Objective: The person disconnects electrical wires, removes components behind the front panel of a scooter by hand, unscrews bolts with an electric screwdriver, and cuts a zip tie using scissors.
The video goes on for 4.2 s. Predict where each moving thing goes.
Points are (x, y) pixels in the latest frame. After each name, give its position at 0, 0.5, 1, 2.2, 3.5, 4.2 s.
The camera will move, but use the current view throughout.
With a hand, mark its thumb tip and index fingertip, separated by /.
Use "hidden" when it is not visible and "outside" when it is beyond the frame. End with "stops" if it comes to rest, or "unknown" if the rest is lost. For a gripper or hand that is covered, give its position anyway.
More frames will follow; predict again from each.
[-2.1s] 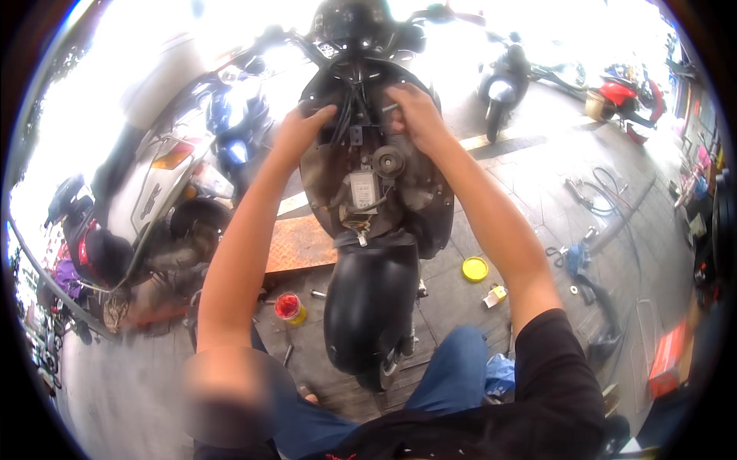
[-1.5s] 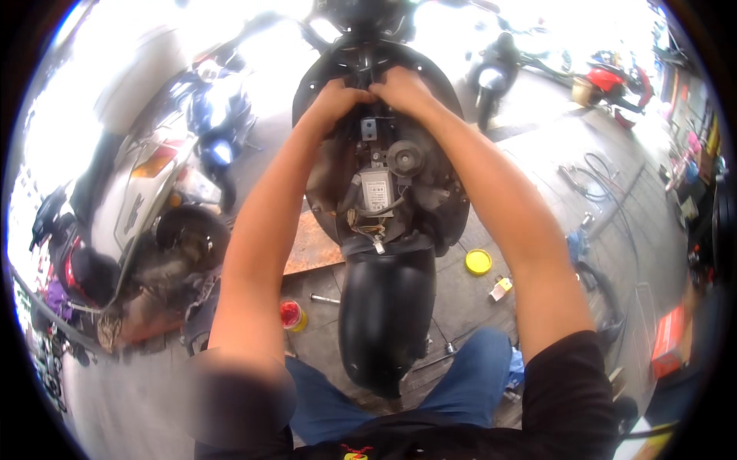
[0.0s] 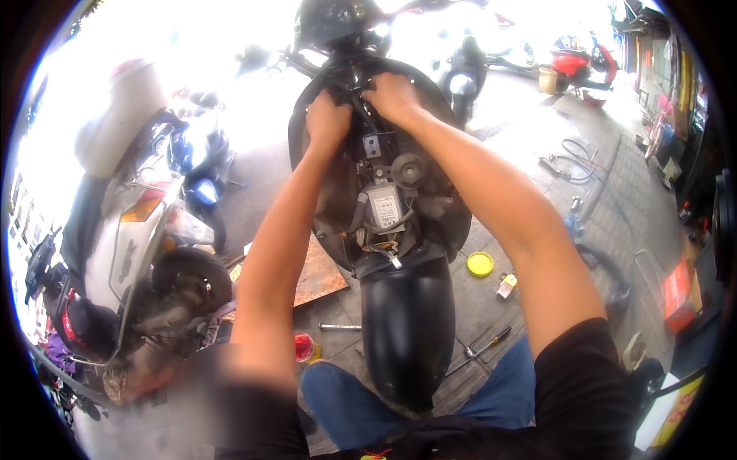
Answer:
left hand: (347, 102)/(335, 91) (348, 103)/(337, 92) (353, 99)/(340, 88) (355, 103)/(372, 93) (357, 97)/(371, 81) (352, 97)/(360, 78)
right hand: (364, 95)/(374, 92) (369, 113)/(387, 102) (385, 99)/(386, 81) (387, 100)/(395, 90) (369, 105)/(371, 89) (378, 103)/(377, 77)

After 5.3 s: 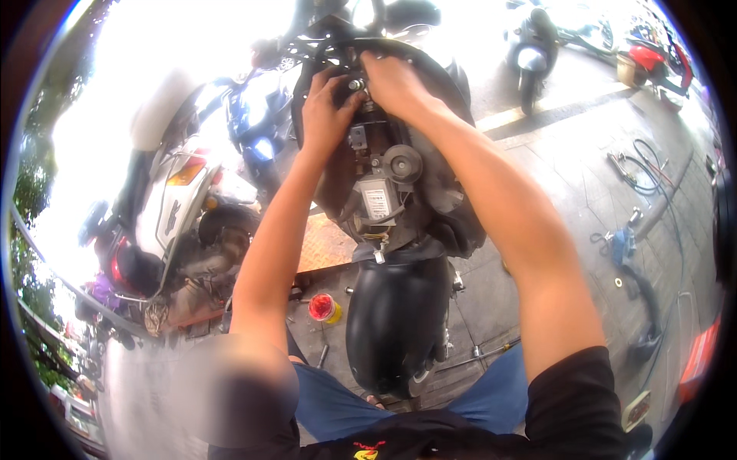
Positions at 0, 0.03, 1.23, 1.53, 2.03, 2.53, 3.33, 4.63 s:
left hand: (361, 93)/(347, 77) (360, 94)/(347, 77) (360, 94)/(351, 80) (358, 88)/(349, 81) (353, 82)/(342, 74) (354, 61)/(358, 71) (376, 45)/(380, 49) (383, 35)/(391, 39)
right hand: (372, 86)/(371, 65) (371, 86)/(371, 65) (374, 80)/(361, 63) (374, 78)/(363, 61) (378, 74)/(371, 59) (380, 75)/(378, 54) (385, 78)/(384, 54) (378, 83)/(364, 71)

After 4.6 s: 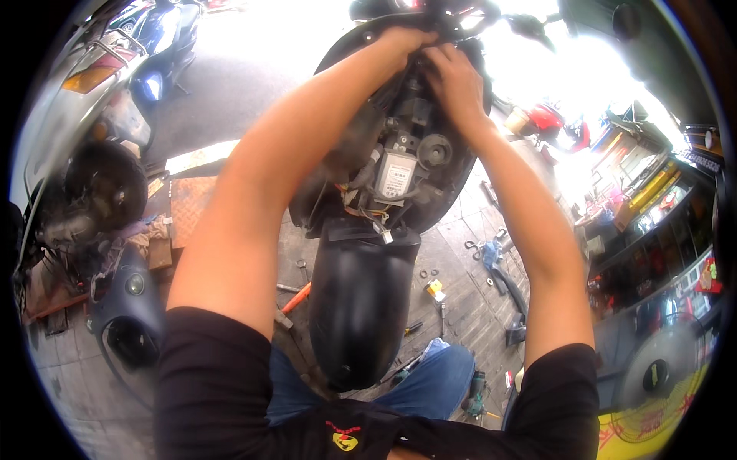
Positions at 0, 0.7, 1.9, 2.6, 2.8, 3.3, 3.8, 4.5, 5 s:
left hand: (438, 32)/(435, 37) (436, 34)/(432, 38) (419, 57)/(421, 50) (412, 63)/(418, 60) (412, 58)/(410, 46) (401, 65)/(399, 44) (397, 63)/(400, 46) (400, 63)/(398, 48) (396, 56)/(394, 44)
right hand: (428, 70)/(427, 53) (430, 75)/(442, 58) (446, 70)/(438, 51) (429, 69)/(427, 50) (438, 80)/(446, 56) (421, 75)/(420, 55) stops

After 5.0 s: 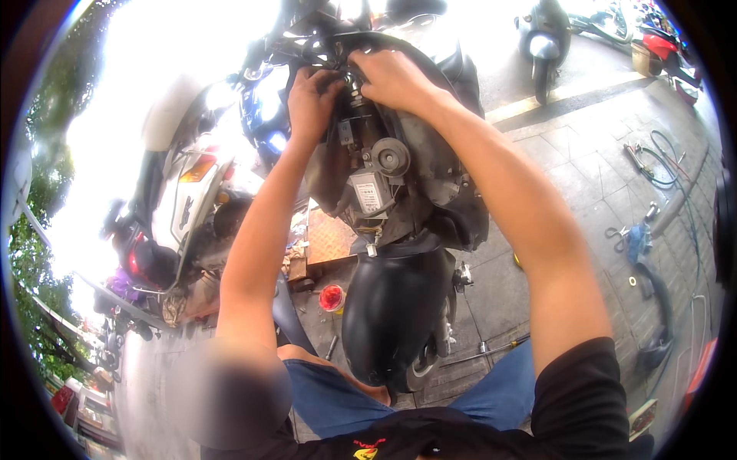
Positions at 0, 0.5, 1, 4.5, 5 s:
metal socket ratchet wrench: (332, 346) (332, 346) hidden (338, 340) (327, 316)
left hand: (341, 83)/(336, 74) (347, 87)/(337, 72) (348, 86)/(338, 73) (337, 324)/(336, 321) (339, 340)/(338, 335)

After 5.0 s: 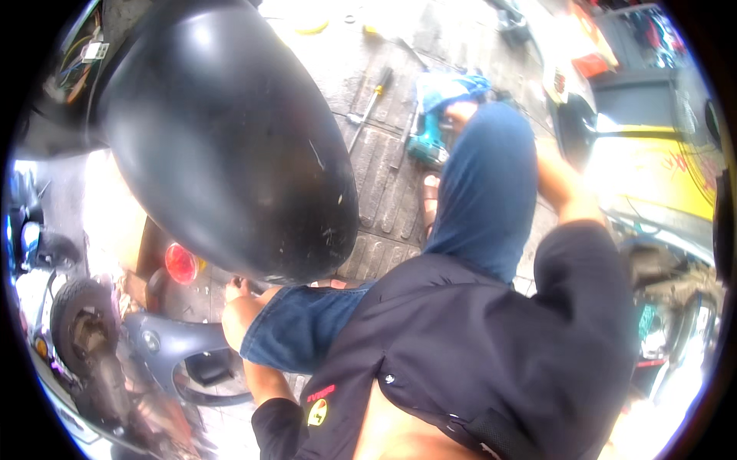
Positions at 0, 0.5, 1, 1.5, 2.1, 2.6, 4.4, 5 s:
metal socket ratchet wrench: (206, 292) (154, 293) (80, 298) hidden hidden hidden hidden hidden
teal cordless impact driver: (430, 140) (461, 95) (500, 41) (435, 7) (520, 136) stops
blue cloth rag: (451, 89) (451, 89) (483, 107) (424, 93) (458, 206) stops
scooter steering assembly with black fender and front wheel: (230, 144) (230, 144) (230, 144) (230, 144) (230, 144) (230, 144) (192, 259) (111, 406)
left hand: (244, 289)/(238, 287) (150, 292)/(146, 286) (46, 344)/(39, 309) unknown
right hand: (440, 84)/(439, 73) (437, 127)/(435, 118) (499, 58)/(493, 54) (436, 40)/(427, 26) (443, 6)/outside unknown

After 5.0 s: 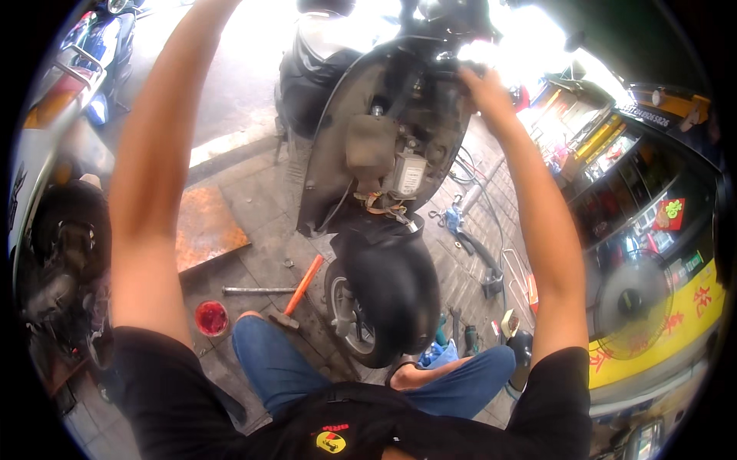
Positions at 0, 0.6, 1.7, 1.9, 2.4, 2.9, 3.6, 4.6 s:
metal socket ratchet wrench: (447, 69) (453, 87) (458, 89) (452, 85) (444, 81) (446, 79) (445, 78) (450, 83)
steel combination spanner: hidden hidden hidden hidden (325, 179) (256, 330) (244, 338) (360, 108)
scooter steering assembly with black fender and front wheel: (391, 294) (402, 279) stops
left hand: outside outside (425, 91)/(417, 86) (409, 78)/(402, 79) (338, 154)/(341, 163) (279, 278)/(283, 291) (286, 299)/(291, 311) (387, 92)/(385, 102)
right hand: (462, 66)/(463, 72) (474, 82)/(472, 90) (478, 80)/(477, 90) (471, 80)/(470, 92) (461, 74)/(465, 78) (466, 73)/(467, 82) (466, 73)/(467, 83) (466, 77)/(468, 88)

